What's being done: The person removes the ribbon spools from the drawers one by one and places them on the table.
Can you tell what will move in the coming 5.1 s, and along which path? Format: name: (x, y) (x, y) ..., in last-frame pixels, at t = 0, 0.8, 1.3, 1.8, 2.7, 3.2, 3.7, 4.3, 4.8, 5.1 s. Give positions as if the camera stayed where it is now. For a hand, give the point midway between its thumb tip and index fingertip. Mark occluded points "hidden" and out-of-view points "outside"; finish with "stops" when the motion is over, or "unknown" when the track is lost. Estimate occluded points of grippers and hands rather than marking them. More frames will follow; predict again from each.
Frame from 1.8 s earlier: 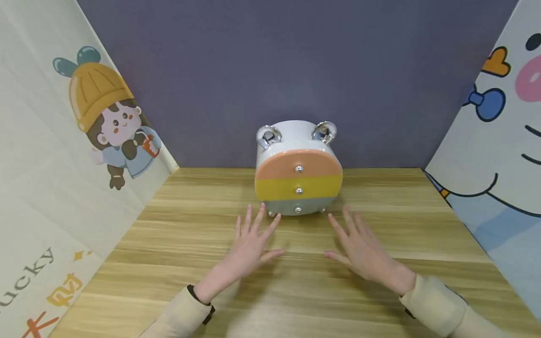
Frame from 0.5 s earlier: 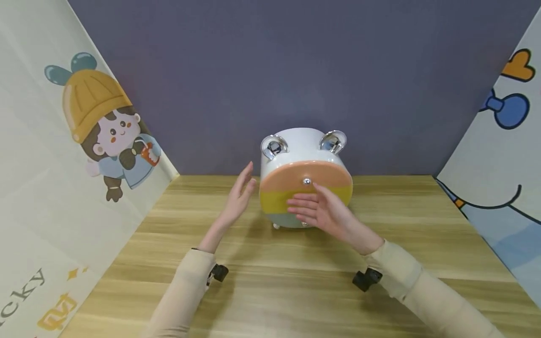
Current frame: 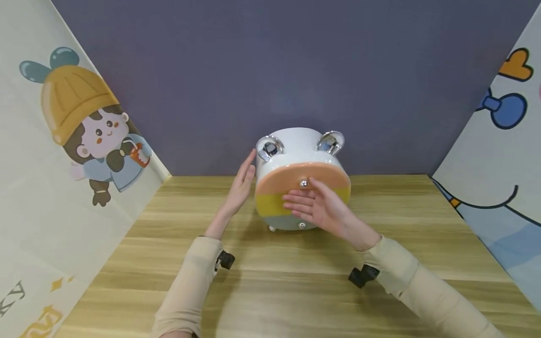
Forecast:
orange drawer with silver knob: (303, 179) (302, 179) (302, 179) (303, 183) (305, 191) (307, 195) (308, 200) (309, 205) (310, 209) (309, 210)
right hand: (302, 185) (300, 183) (301, 182) (302, 187) (304, 200) (306, 206) (308, 212) (309, 218) (310, 226) (312, 227)

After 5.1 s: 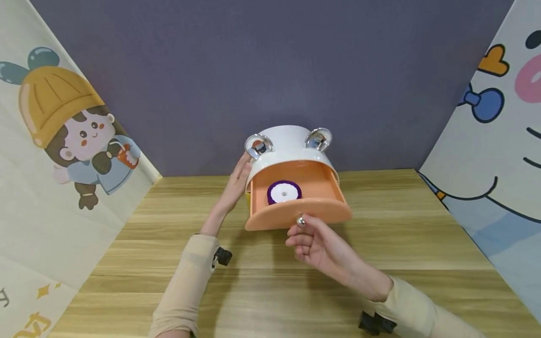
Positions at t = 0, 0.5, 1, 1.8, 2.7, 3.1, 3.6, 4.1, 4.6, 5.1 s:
purple ribbon spool: (284, 193) (284, 193) (284, 193) (284, 193) (282, 196) (285, 193) (308, 176) (349, 177) (368, 195) (366, 220)
right hand: (301, 223) (302, 229) (324, 249) (289, 186) (281, 199) (287, 196) (312, 180) (352, 183) (371, 199) (367, 223)

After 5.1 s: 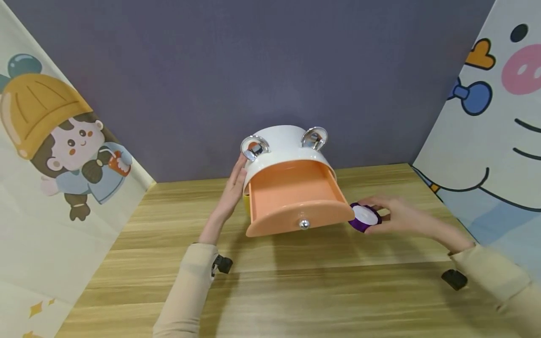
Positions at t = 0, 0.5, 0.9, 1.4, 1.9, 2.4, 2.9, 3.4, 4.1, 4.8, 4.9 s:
orange drawer with silver knob: (300, 209) (300, 209) (300, 209) (300, 209) (300, 209) (300, 209) (300, 209) (299, 210) (296, 203) (294, 192) (294, 192)
purple ribbon spool: (364, 217) (357, 234) (353, 239) (352, 241) (351, 244) (340, 250) stops
right hand: (365, 220) (359, 237) (355, 243) (354, 246) (354, 249) (345, 248) (313, 240) (302, 229) (298, 219) (295, 203) (294, 202)

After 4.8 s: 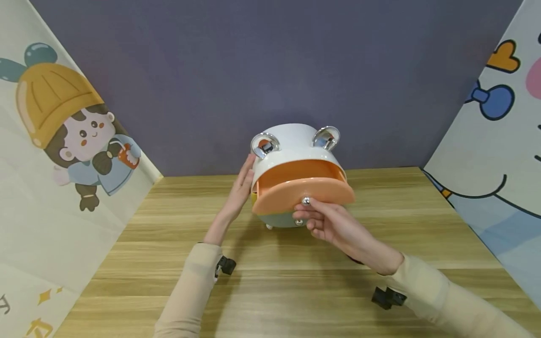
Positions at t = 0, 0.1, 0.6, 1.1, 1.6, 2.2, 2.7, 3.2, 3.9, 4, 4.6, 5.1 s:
orange drawer with silver knob: (303, 192) (303, 192) (303, 187) (301, 184) (300, 179) stops
yellow drawer with silver knob: hidden hidden (283, 205) (283, 205) (283, 205) (283, 205) (283, 205) (283, 205) (296, 200) (296, 200) (298, 202) (300, 205)
right hand: (305, 204) (304, 202) (304, 197) (301, 193) (300, 188) (299, 184) (301, 188) (306, 211) (298, 205) (298, 205) (300, 207) (301, 212)

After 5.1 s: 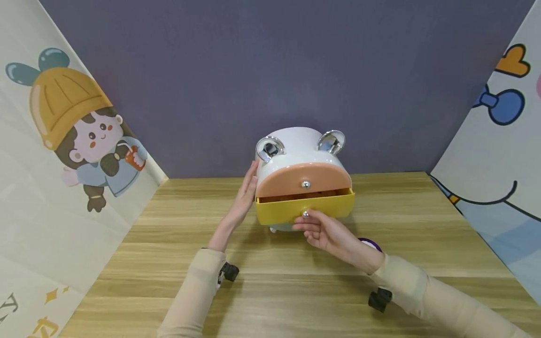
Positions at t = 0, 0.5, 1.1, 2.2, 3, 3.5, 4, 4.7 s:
yellow drawer with silver knob: (305, 208) (306, 212) (308, 217) (310, 229) (311, 235) stops
right hand: (305, 216) (306, 220) (308, 227) (311, 242) (312, 251) (311, 256) (304, 276) (283, 217)

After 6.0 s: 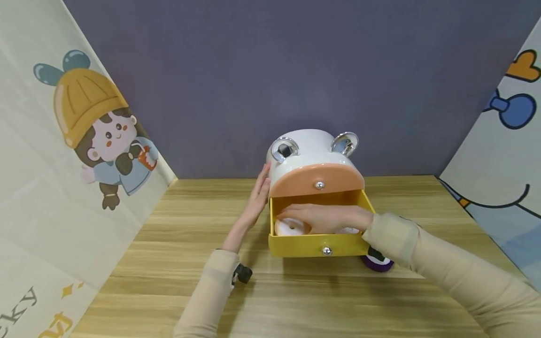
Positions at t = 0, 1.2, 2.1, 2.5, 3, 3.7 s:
cream ribbon spool: (292, 226) (309, 218) (412, 213) (424, 243) (427, 260) (426, 260)
right hand: (290, 229) (310, 222) (414, 215) (426, 244) (429, 260) (425, 264)

